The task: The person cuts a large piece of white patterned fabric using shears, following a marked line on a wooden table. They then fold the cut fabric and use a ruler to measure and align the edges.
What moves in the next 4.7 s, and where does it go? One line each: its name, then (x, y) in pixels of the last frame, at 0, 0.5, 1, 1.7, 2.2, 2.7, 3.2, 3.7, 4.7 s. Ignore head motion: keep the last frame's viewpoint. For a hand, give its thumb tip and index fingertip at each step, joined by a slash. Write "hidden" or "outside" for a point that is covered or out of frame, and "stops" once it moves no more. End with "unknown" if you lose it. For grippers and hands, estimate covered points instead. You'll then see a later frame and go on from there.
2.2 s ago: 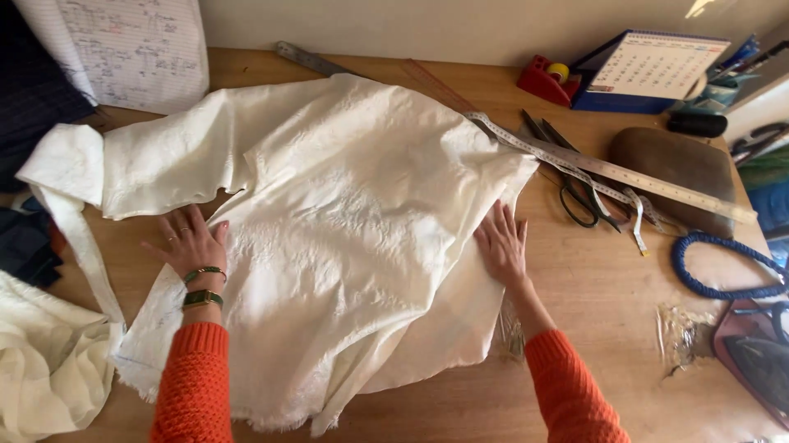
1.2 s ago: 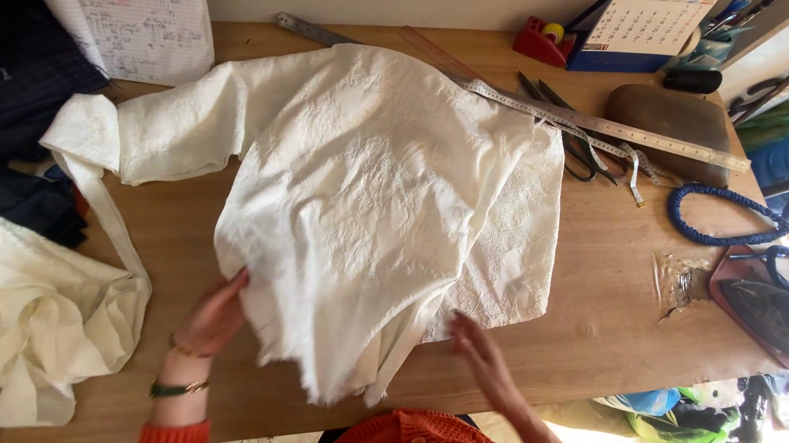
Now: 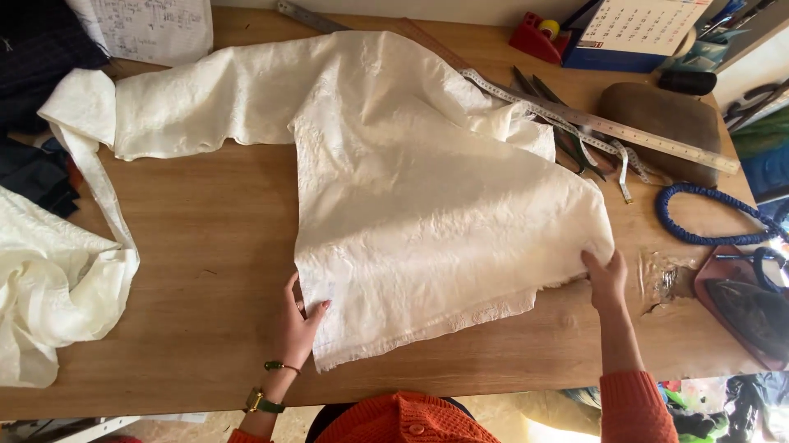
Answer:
large white patterned fabric: (425, 203) (422, 205) (375, 177) (365, 146) (353, 118) (395, 53) (368, 132) outside (388, 236)
left hand: (324, 301)/(295, 275) (336, 359)/(349, 340) (228, 203)/(232, 189) (124, 58)/(122, 93) outside unknown
right hand: (584, 251)/(596, 247) (451, 351)/(445, 316) (551, 253)/(538, 227) (606, 171)/(609, 143) (595, 154)/(615, 161) (673, 77)/(710, 48) (579, 111)/(580, 90) unknown

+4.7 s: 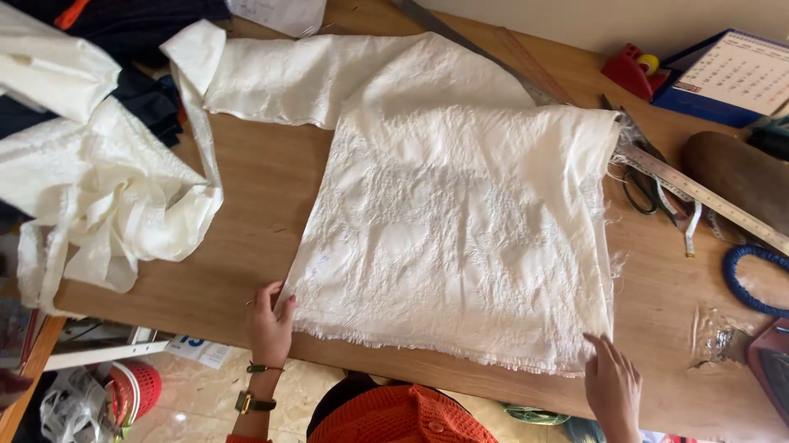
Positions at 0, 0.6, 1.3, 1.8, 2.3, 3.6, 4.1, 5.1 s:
large white patterned fabric: (456, 221) (442, 229) (442, 187) stops
white fabric offcut with trailing strips: (117, 191) (117, 191) (117, 191) (117, 191) (88, 178) (261, 226) (311, 193) (279, 139)
left hand: (291, 297)/(282, 285) (293, 301)/(292, 291) (264, 285)/(253, 271) (82, 176)/(14, 165) (120, 142)/(123, 141) (281, 336)/(284, 328) (229, 359)/(233, 316) (299, 193)/(298, 176)
right hand: (590, 358)/(582, 334) (532, 301)/(544, 281) (538, 302)/(555, 286) unknown

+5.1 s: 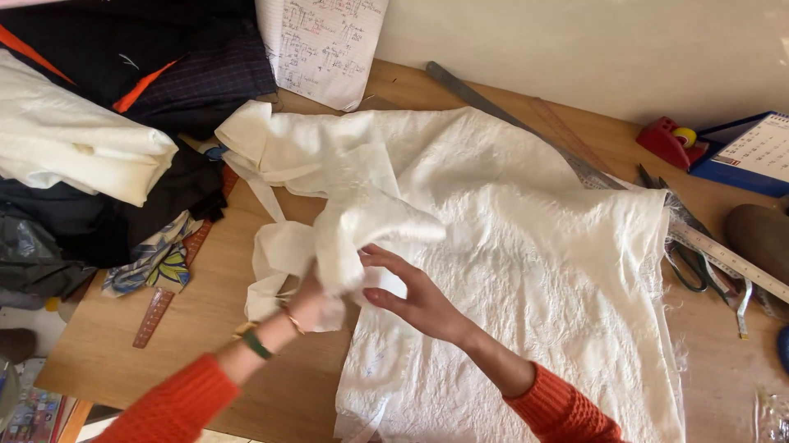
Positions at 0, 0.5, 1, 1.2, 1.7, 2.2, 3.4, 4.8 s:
large white patterned fabric: (518, 271) (511, 293) (506, 302) (517, 306) (536, 312) (551, 305) (515, 274) (536, 236)
white fabric offcut with trailing strips: (351, 228) (180, 163) (298, 229) stops
left hand: (375, 287)/(369, 266) (186, 242)/(177, 250) (324, 383)/(302, 365) (343, 391)/(328, 386) (341, 392)/(328, 407) (334, 364)/(341, 335) (352, 363)/(333, 347) (388, 241)/(387, 231)
right hand: (368, 298)/(361, 268) (560, 377)/(580, 352) outside outside outside (764, 424)/(739, 395) (680, 433)/(691, 418) (697, 302)/(696, 295)

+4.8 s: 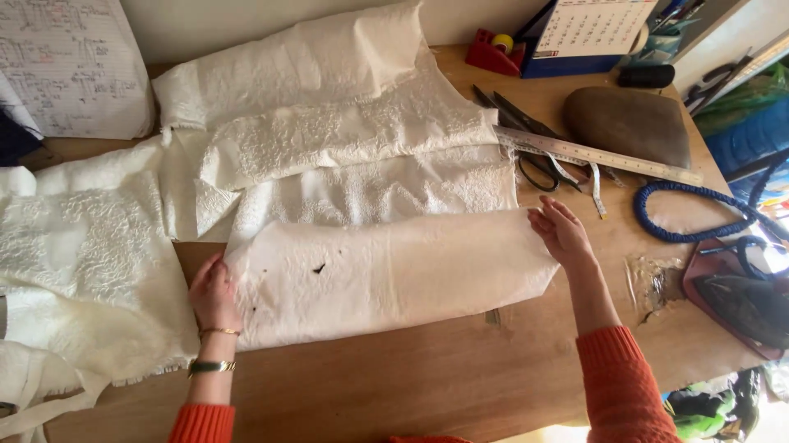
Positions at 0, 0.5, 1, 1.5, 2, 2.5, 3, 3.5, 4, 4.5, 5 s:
large white patterned fabric: (370, 203) (354, 192) (370, 247) (377, 251) (359, 239) (371, 238) (378, 233) (371, 228) (365, 233) (360, 230) (352, 224)
left hand: (224, 266)/(220, 256) (315, 267)/(303, 238) (337, 368)/(316, 333) (326, 302)/(319, 273) (273, 245)/(252, 255) (288, 298)/(278, 288) (277, 283)/(270, 284) (355, 316)/(337, 281) (397, 342)/(375, 303) (284, 295)/(267, 269) (253, 270)/(246, 267)
right hand: (546, 205)/(545, 197) (441, 238)/(445, 213) (481, 325)/(485, 290) (450, 290)/(446, 260) (482, 218)/(486, 193) (540, 262)/(554, 240) (557, 245)/(564, 246) (561, 254)/(554, 242) (562, 302)/(566, 295) (528, 257)/(538, 238) (546, 230)/(553, 232)

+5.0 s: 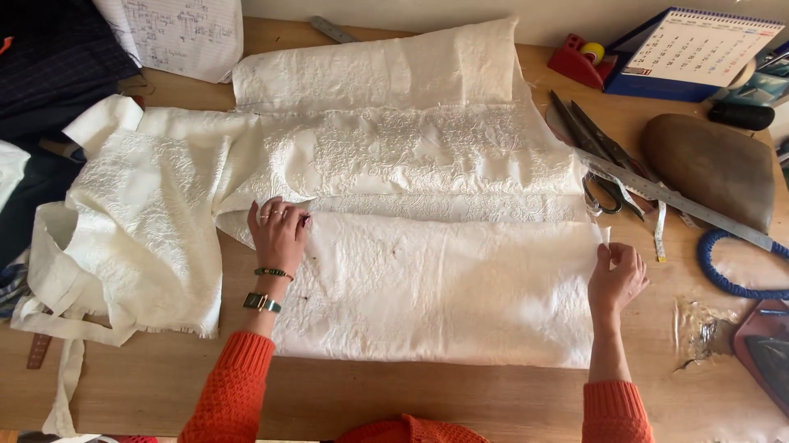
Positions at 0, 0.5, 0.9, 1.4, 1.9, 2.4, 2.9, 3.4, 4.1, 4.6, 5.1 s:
large white patterned fabric: (407, 197) (413, 198) (413, 198) (413, 198) (413, 198) (425, 197) (399, 197) (420, 208) (417, 201) (417, 197) (427, 203)
left hand: (306, 220)/(302, 216) (397, 250)/(386, 218) (367, 238)/(361, 211) (365, 299)/(349, 265) (308, 322)/(284, 292) (283, 330)/(269, 336) (272, 327)/(256, 321) (304, 323)/(272, 320) (566, 259)/(561, 250) (563, 252)/(558, 242) (531, 302)/(534, 260)
right hand: (601, 246)/(608, 249) (529, 239)/(555, 217) (470, 269)/(478, 241) (541, 302)/(560, 276) (582, 326)/(604, 306) (606, 347)/(610, 349) (637, 284)/(649, 274) (572, 257)/(581, 242) (568, 272)/(586, 259) (569, 275)/(582, 285) (563, 287)/(595, 258)

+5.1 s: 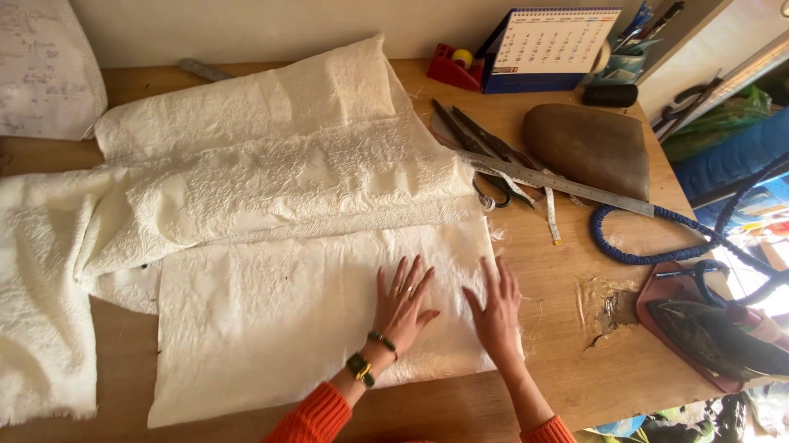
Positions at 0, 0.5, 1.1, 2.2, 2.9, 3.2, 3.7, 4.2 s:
large white patterned fabric: (308, 228) (308, 228) (296, 252) (314, 237) (307, 227) stops
left hand: (436, 311)/(431, 269) (224, 377)/(196, 350) (196, 406)/(180, 412) (213, 274)/(204, 269) (312, 323)/(296, 288) stops
right hand: (461, 291)/(483, 257) (441, 315)/(449, 281) (445, 332)/(452, 299) (475, 235)/(481, 231) (478, 264)/(492, 241) (488, 334)/(501, 310) (508, 406)/(521, 387) (529, 244)/(537, 224)

